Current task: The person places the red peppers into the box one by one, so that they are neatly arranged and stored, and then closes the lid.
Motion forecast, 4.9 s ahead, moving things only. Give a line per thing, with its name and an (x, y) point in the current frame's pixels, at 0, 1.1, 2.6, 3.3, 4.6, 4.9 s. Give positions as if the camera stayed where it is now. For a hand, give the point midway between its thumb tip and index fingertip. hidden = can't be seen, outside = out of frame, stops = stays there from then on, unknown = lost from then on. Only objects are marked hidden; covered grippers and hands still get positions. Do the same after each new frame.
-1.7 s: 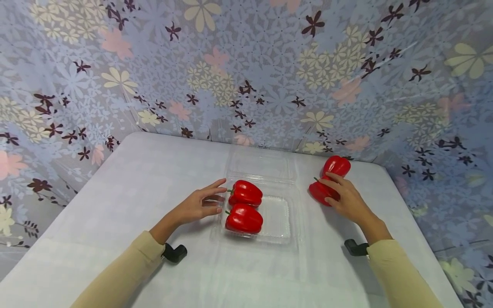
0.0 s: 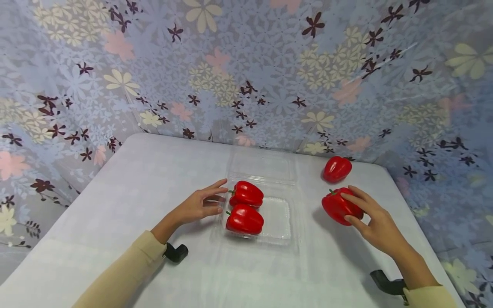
red bell pepper: (342, 206) (306, 191) (280, 196) (276, 202) stops
right hand: (348, 206) (312, 195) (284, 201) (282, 207) (299, 183) (318, 167)

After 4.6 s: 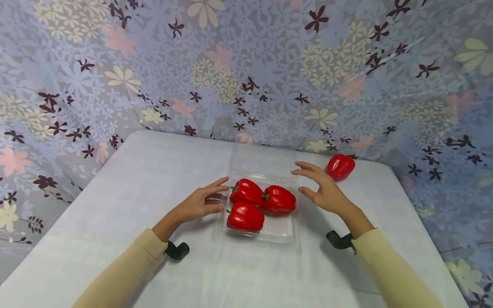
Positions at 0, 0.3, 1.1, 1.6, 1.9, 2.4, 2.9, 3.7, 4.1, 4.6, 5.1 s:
red bell pepper: (340, 167) (340, 167) (339, 167) (338, 168) (336, 168) (334, 175) (329, 187) stops
right hand: (302, 181) (320, 165) (342, 162) (339, 162) (339, 162) (336, 170) (329, 183) (329, 186) stops

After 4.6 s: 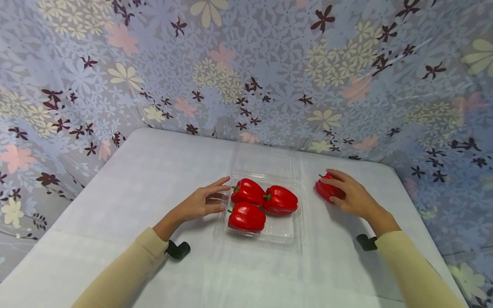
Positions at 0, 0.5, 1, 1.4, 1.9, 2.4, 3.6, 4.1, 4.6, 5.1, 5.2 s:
red bell pepper: (330, 188) (330, 188) (335, 194) (332, 209) (325, 209) (309, 209) (285, 221) (282, 223) (281, 225) stops
right hand: (331, 189) (332, 189) (337, 193) (337, 213) (329, 216) (312, 216) (289, 227) (286, 229) (288, 229) (286, 227) (288, 224)

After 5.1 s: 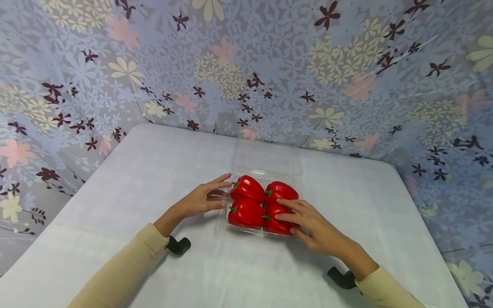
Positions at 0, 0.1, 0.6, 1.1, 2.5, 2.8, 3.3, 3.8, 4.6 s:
right hand: (289, 223) (291, 220) (302, 216) (312, 204) (314, 165) (314, 161) (308, 160) (308, 158) (313, 150)

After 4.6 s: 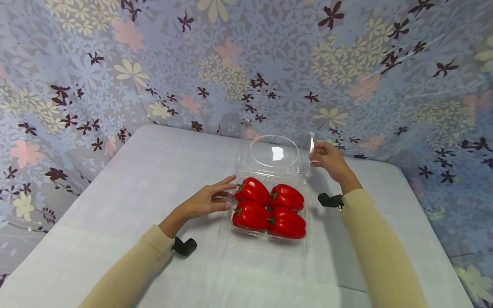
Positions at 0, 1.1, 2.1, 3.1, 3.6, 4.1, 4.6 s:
left hand: (241, 196) (241, 196) (241, 196) (234, 141) (245, 133) (247, 135) (245, 139)
right hand: (316, 150) (318, 146) (321, 147) (321, 147) (322, 147) (325, 148) (332, 146)

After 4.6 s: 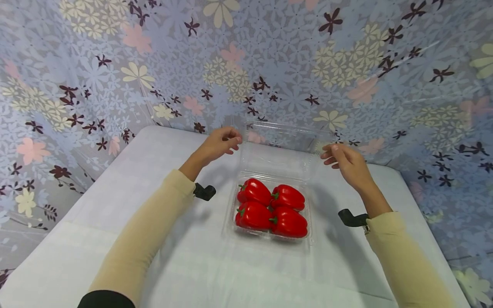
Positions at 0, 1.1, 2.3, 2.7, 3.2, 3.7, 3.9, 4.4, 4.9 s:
clear plastic box's hinged lid: (282, 148) (285, 154) (286, 159) (285, 163) (283, 167) (283, 170) (283, 171) (283, 174) (282, 178)
left hand: (247, 140) (247, 141) (246, 148) (246, 152) (245, 159) (245, 163) (245, 165) (245, 169) (243, 173)
right hand: (332, 147) (333, 155) (335, 164) (335, 170) (333, 176) (331, 181) (332, 183) (333, 184) (331, 190)

